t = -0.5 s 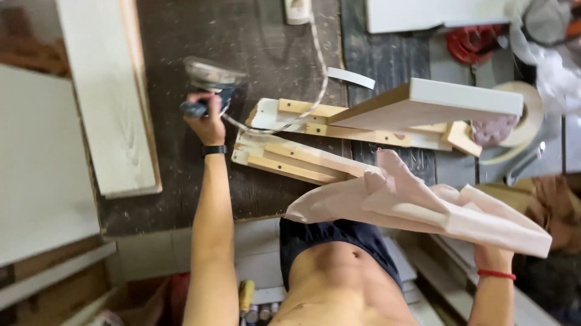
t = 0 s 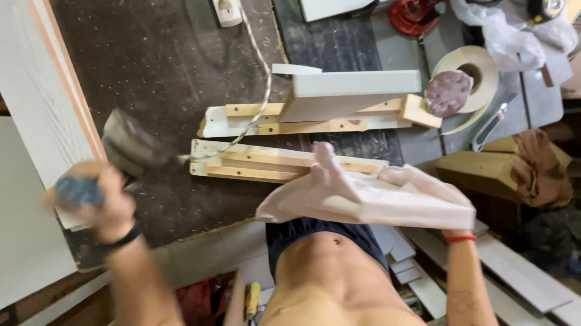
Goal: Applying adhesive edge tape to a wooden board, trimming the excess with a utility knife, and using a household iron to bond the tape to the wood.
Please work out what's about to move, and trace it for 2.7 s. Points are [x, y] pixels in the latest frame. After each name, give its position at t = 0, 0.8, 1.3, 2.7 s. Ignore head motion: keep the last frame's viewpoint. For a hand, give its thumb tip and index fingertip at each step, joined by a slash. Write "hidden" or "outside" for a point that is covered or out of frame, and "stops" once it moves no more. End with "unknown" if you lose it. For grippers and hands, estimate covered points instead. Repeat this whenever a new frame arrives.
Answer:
household iron with dark teal handle: [118, 161] [439, 223] [441, 212] [411, 219]
pale pink cloth: [368, 197] [387, 180] [388, 188] [402, 194]
left hand: [56, 198]/[77, 203] [450, 234]/[424, 248] [450, 230]/[427, 228] [424, 216]/[401, 237]
right hand: [361, 149]/[384, 145] [416, 193]/[405, 188] [412, 197]/[405, 188] [380, 203]/[380, 182]

